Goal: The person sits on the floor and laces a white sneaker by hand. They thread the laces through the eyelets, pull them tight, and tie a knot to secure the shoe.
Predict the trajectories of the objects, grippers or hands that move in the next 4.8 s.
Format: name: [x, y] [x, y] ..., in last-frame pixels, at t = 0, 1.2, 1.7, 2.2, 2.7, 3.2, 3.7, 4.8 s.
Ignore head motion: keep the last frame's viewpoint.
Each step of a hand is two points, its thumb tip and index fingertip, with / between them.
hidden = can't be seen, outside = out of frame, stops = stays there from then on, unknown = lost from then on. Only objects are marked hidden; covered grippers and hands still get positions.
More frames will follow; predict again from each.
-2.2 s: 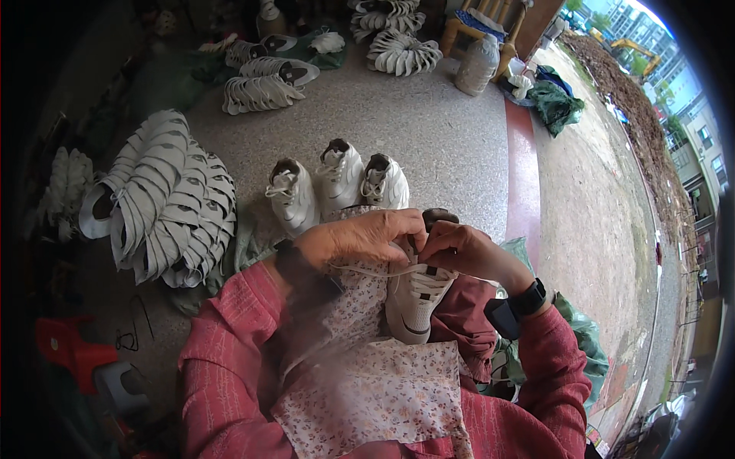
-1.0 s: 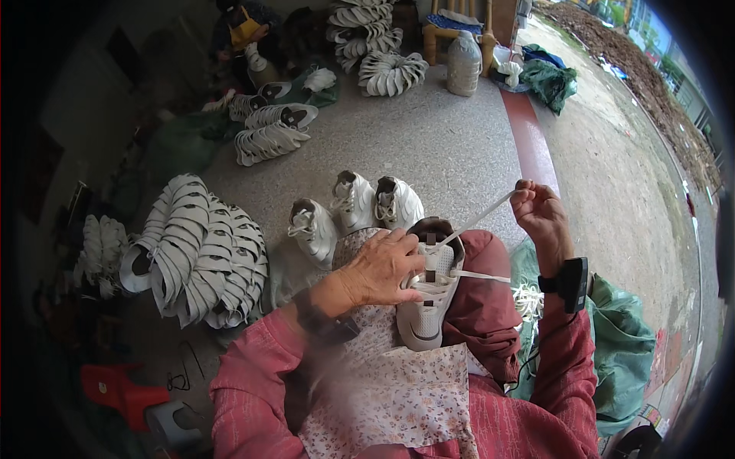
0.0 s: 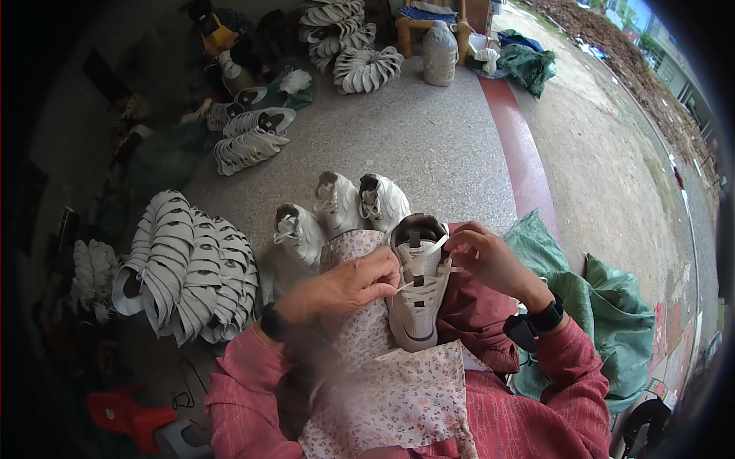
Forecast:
white sneaker with brown lining: [418, 282] [422, 281] [422, 288] [420, 295] [423, 296] [443, 289] [449, 280] [450, 273]
white shoelace: [423, 273] [426, 277] [424, 283] [430, 284] [433, 282] [419, 273] [437, 264] [440, 265]
left hand: [395, 291]/[392, 286] [402, 279]/[398, 254] [421, 276]/[420, 237] [421, 269]/[412, 251] [434, 262]/[433, 248] [434, 213]/[445, 228] [374, 207]/[392, 212] [437, 254]/[438, 252]
right hand: [456, 260]/[451, 250] [464, 270]/[469, 263] [451, 233]/[443, 251] [394, 207]/[382, 221] [392, 219]/[388, 229] [424, 296]/[416, 295] [536, 214]/[512, 221] [521, 224]/[507, 229]

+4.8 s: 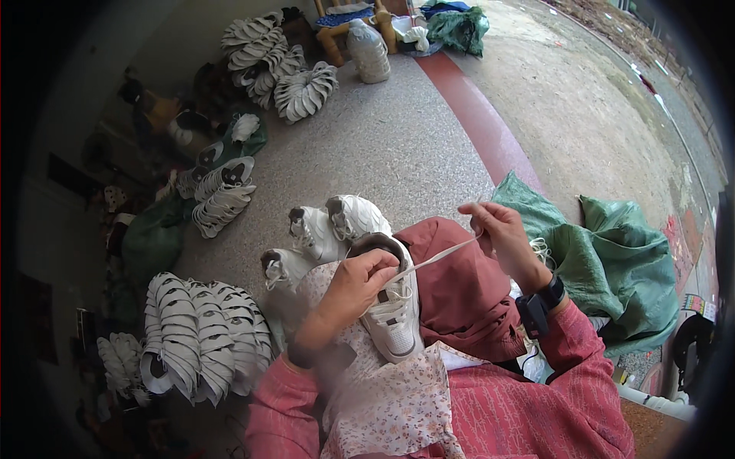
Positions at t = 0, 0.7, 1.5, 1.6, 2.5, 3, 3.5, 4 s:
white sneaker with brown lining: [388, 298] [387, 301] [378, 289] [376, 285] [366, 284] [355, 288] stops
white shoelace: [400, 279] [408, 290] [404, 293] [402, 290] [375, 287] [383, 281] stops
left hand: [393, 270]/[396, 266] [399, 280]/[401, 274] [396, 278]/[393, 274] [391, 277]/[383, 274] [341, 309]/[340, 279] [373, 290]/[368, 281] [377, 282]/[368, 283] [348, 289]/[348, 306]
right hand: [474, 208]/[462, 218] [432, 288]/[426, 279] [417, 264]/[418, 279] [425, 256]/[423, 271] [422, 284]/[412, 276] [402, 259]/[417, 254] [396, 260]/[398, 252] [400, 250]/[397, 248]

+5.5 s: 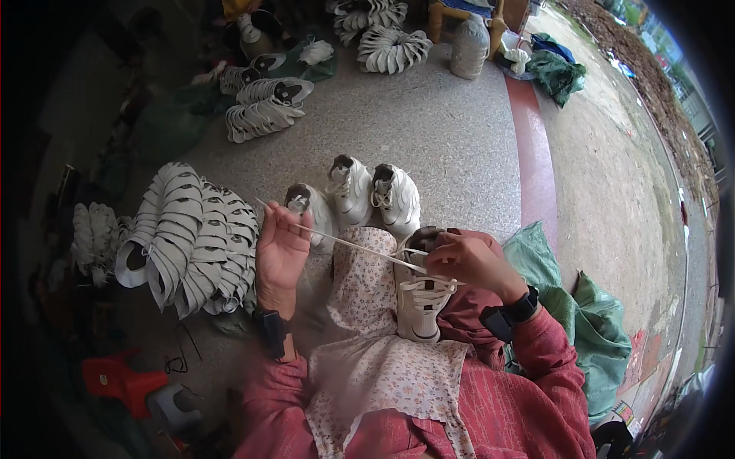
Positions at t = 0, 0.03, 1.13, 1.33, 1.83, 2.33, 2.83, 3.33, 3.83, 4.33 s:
white shoelace: [411, 267] [410, 267] [413, 285] [415, 285] [412, 284] [428, 281] [430, 273] stops
left hand: [263, 212]/[269, 208] [262, 211]/[270, 207] [399, 277]/[393, 275] [405, 273]/[399, 271] [402, 276]/[409, 258] [406, 277]/[405, 262] [404, 278]/[404, 261] [391, 291]/[388, 280] [395, 287]/[391, 280] [394, 295]/[391, 287]
right hand: [437, 270]/[432, 263] [433, 272]/[428, 265] [417, 288]/[424, 278] [415, 291]/[416, 280] [424, 274]/[420, 267] [475, 229]/[476, 229] [464, 234]/[457, 230] [455, 232]/[446, 240] [507, 230]/[503, 231] [481, 250]/[473, 245]

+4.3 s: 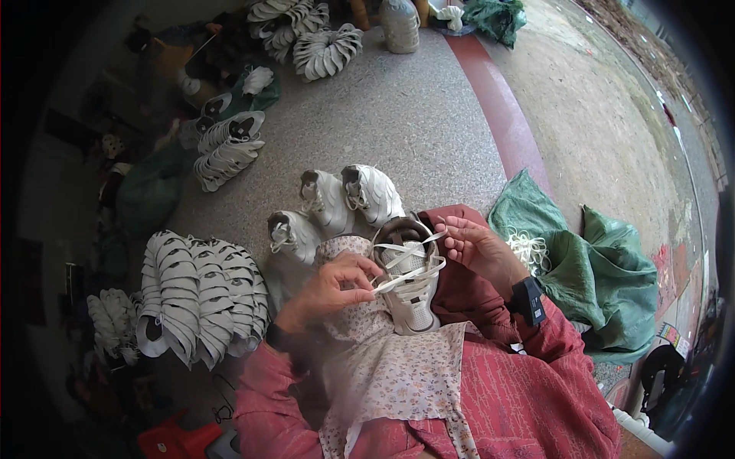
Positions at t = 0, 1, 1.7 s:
left hand: [375, 299]/[371, 292] [383, 300]/[382, 293] [368, 274]/[371, 253]
right hand: [455, 224]/[446, 221] [442, 275]/[437, 264] [463, 257]/[452, 234]

